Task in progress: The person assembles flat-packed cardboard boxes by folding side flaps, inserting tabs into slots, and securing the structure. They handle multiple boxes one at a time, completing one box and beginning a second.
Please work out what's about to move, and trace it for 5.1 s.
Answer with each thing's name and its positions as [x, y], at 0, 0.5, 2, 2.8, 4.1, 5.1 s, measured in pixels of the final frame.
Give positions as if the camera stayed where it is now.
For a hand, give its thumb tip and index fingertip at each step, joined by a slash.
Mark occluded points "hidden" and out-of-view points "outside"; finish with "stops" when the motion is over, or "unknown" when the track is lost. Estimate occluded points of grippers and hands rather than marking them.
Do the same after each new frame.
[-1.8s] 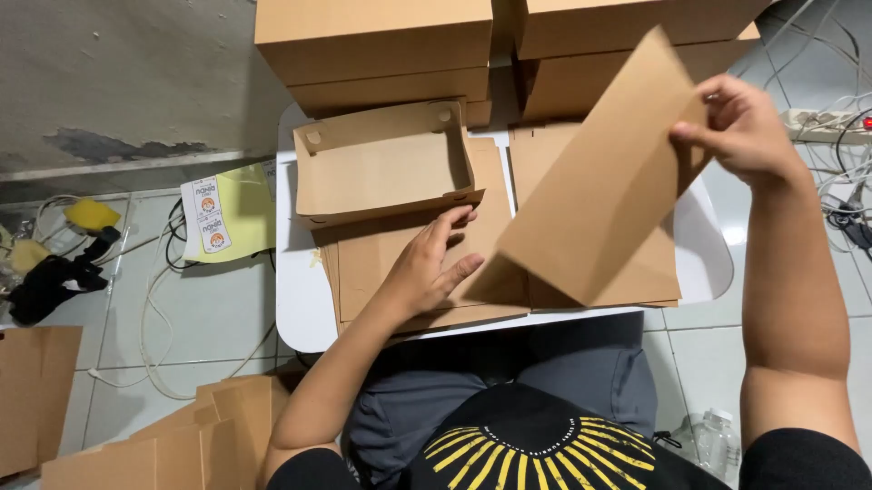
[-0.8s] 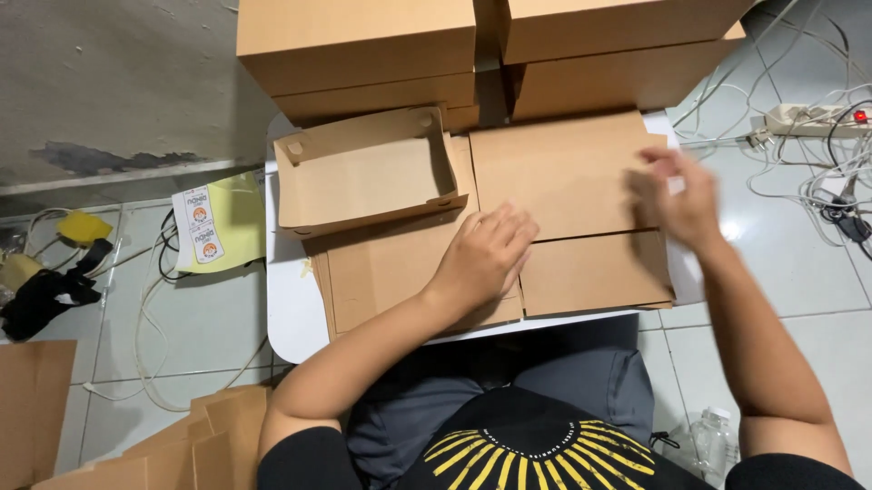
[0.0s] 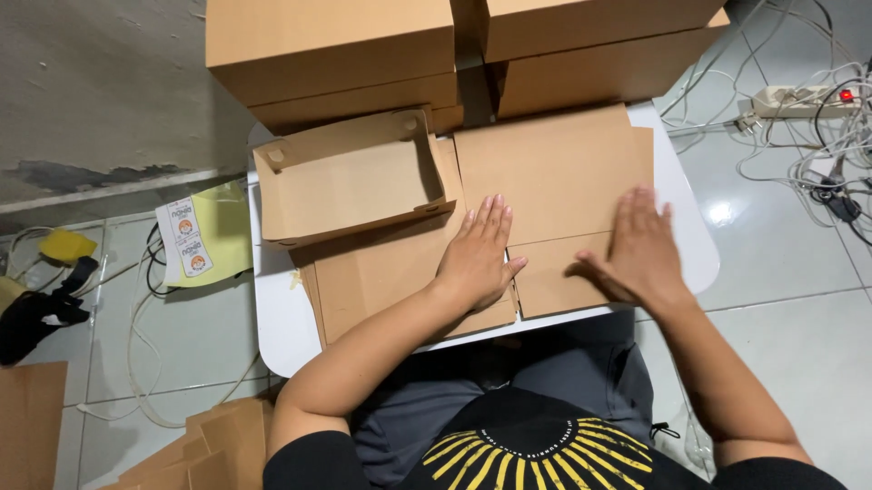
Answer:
brown cardboard box sleeve: [548, 176] [564, 178] [590, 164] [610, 145] [557, 192] [558, 188]
left hand: [528, 262]/[507, 213] [523, 286]/[518, 218] [530, 246]/[499, 186] [495, 197]/[497, 135] [505, 240]/[521, 237] [503, 240]/[521, 237]
right hand: [576, 262]/[625, 198] [578, 262]/[606, 208] [673, 162]/[700, 95] [687, 145]/[723, 104] [575, 270]/[618, 209] [595, 272]/[625, 216]

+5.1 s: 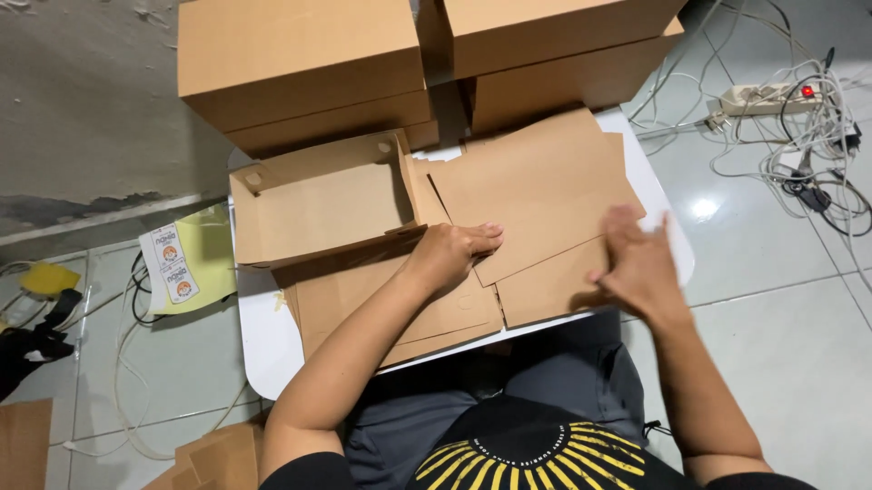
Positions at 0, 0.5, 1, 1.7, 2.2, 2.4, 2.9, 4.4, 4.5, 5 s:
brown cardboard box sleeve: [535, 195] [537, 195] [537, 192] [548, 180] [557, 165] [559, 175] [541, 188] [547, 185] [554, 183] [565, 180]
left hand: [485, 249]/[503, 245] [486, 247]/[502, 245] [490, 249]/[500, 246] [514, 273]/[484, 187] [506, 253]/[490, 194] [477, 231]/[501, 218] [501, 277]/[504, 241] [517, 271]/[479, 182] [517, 266]/[478, 182] [511, 249]/[445, 165]
right hand: [577, 275]/[603, 218] [556, 282]/[557, 220] [507, 355]/[494, 257] [627, 224]/[629, 138] [624, 198]/[642, 138] [667, 175]/[640, 160] [626, 229]/[607, 188] [611, 165]/[638, 108] [619, 173]/[635, 103] [652, 196]/[647, 110]

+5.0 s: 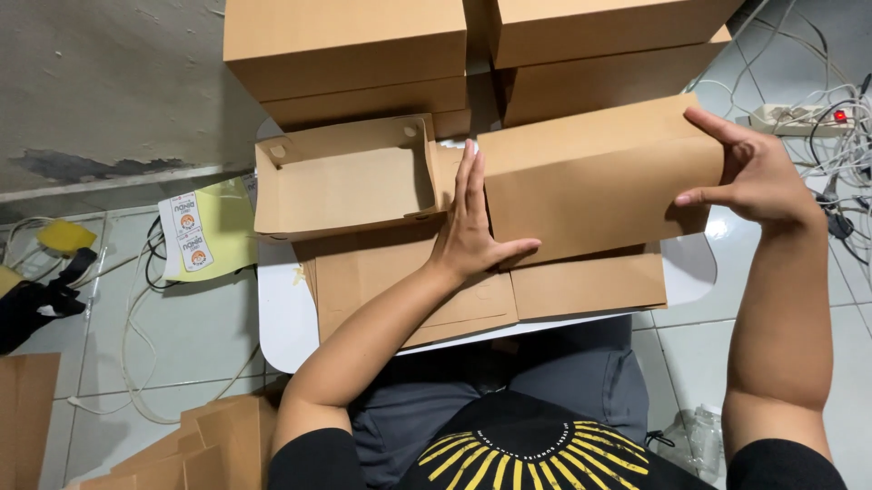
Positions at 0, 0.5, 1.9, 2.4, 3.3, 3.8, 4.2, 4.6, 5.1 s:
brown cardboard box sleeve: [599, 180] [618, 162] [572, 180] [567, 188] [579, 182] [596, 174] [578, 187] stops
left hand: [537, 244]/[481, 154] [515, 213]/[529, 203] [518, 245]/[528, 243] [516, 246]/[527, 243] [542, 279]/[522, 180] [487, 222]/[531, 199] [512, 239]/[541, 227] [537, 282]/[535, 228] [537, 272]/[535, 228]
right hand: [685, 204]/[689, 117] [696, 149]/[734, 125] [493, 334]/[523, 247] [591, 260]/[638, 215] [641, 222]/[696, 140] [696, 193]/[696, 162] [686, 223]/[662, 180] [581, 259]/[621, 212] [558, 286]/[576, 231]

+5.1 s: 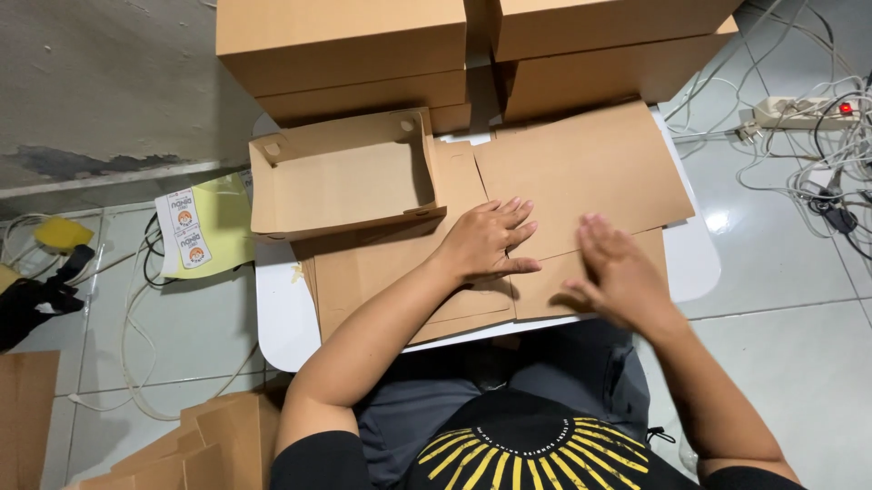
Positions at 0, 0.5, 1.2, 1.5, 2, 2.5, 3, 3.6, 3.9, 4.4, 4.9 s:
brown cardboard box sleeve: [582, 180] [584, 179] [583, 182] [595, 170] [579, 165] [561, 187] [571, 179] [568, 186] [573, 181] [643, 160] [630, 160]
left hand: [539, 272]/[537, 227] [539, 250]/[539, 228] [541, 244]/[506, 178] [534, 242]/[517, 179] [500, 208]/[525, 202] [507, 251]/[524, 253] [522, 246]/[512, 249] [520, 253]/[529, 207] [517, 257]/[528, 200] [534, 247]/[522, 197] [538, 257]/[512, 175]
right hand: [561, 285]/[579, 229] [539, 302]/[551, 231] [642, 163]/[676, 121] [664, 184]/[686, 103] [704, 156]/[671, 148] [623, 242]/[628, 193] [521, 350]/[522, 248] [542, 299]/[570, 223] [536, 318]/[546, 232] [668, 193]/[707, 162] [684, 193]/[737, 130]

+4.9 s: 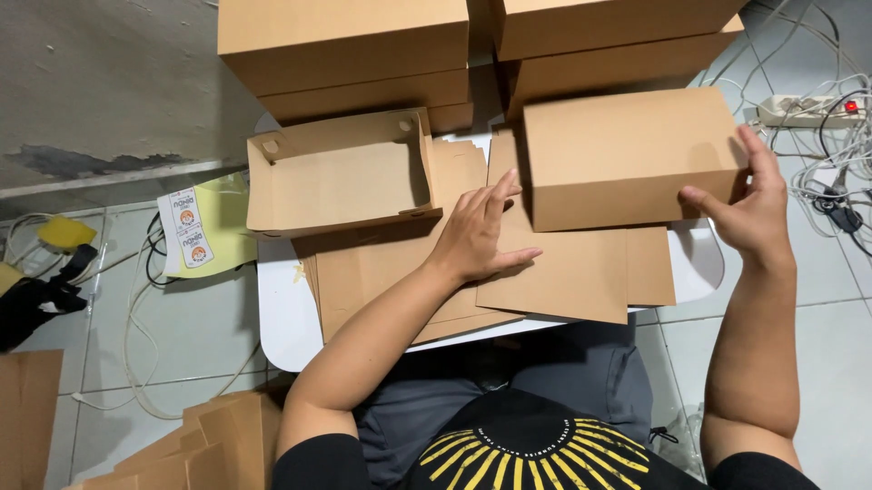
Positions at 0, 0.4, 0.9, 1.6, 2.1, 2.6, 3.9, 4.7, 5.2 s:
brown cardboard box sleeve: [632, 158] [608, 156] [573, 175] [571, 184] [570, 183] [572, 184] [588, 179] [566, 173] [471, 231]
left hand: [540, 255]/[514, 173] [501, 216]/[515, 194] [511, 238]/[508, 240] [519, 237]/[523, 235] [518, 240]/[520, 238] [519, 240]/[521, 237] [529, 254]/[532, 190] [503, 312]/[398, 166] [448, 285]/[325, 180]
right hand: [687, 190]/[741, 127] [672, 189]/[705, 151] [665, 201]/[655, 184] [520, 311]/[555, 232] [575, 276]/[597, 223] [520, 324]/[531, 234] [687, 194]/[693, 202] [675, 182]/[641, 172] [591, 198]/[590, 204]

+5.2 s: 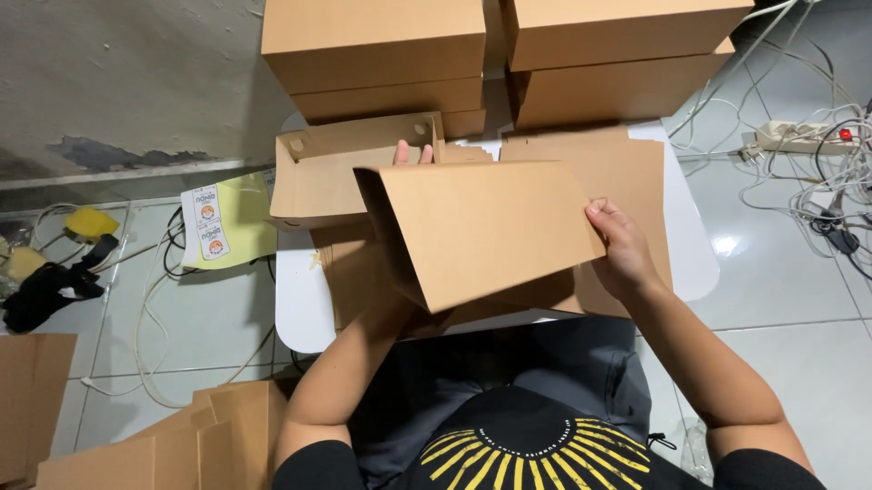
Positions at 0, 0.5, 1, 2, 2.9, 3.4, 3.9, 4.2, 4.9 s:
brown cardboard box sleeve: [480, 231] [333, 218] [224, 237] [288, 193] [311, 197] [311, 198] [315, 190] [318, 189] [333, 188]
open cardboard tray: [341, 166] [341, 166] [372, 169] [497, 205] [493, 204] [498, 187] [501, 173] [508, 168] [510, 172]
left hand: [458, 275]/[349, 177] [323, 297]/[277, 244] [197, 268]/[201, 227] [226, 228]/[254, 196] [243, 222]/[274, 184] [247, 220]/[272, 185] [266, 219]/[281, 190] [270, 222]/[280, 196] [294, 225]/[293, 192]
right hand: [592, 208]/[591, 213] [511, 213]/[516, 181] [452, 217]/[453, 206] [519, 254]/[488, 147] [514, 231]/[480, 153] [445, 252]/[434, 233] [449, 221]/[435, 200] [449, 216]/[437, 197] [449, 221]/[455, 182]

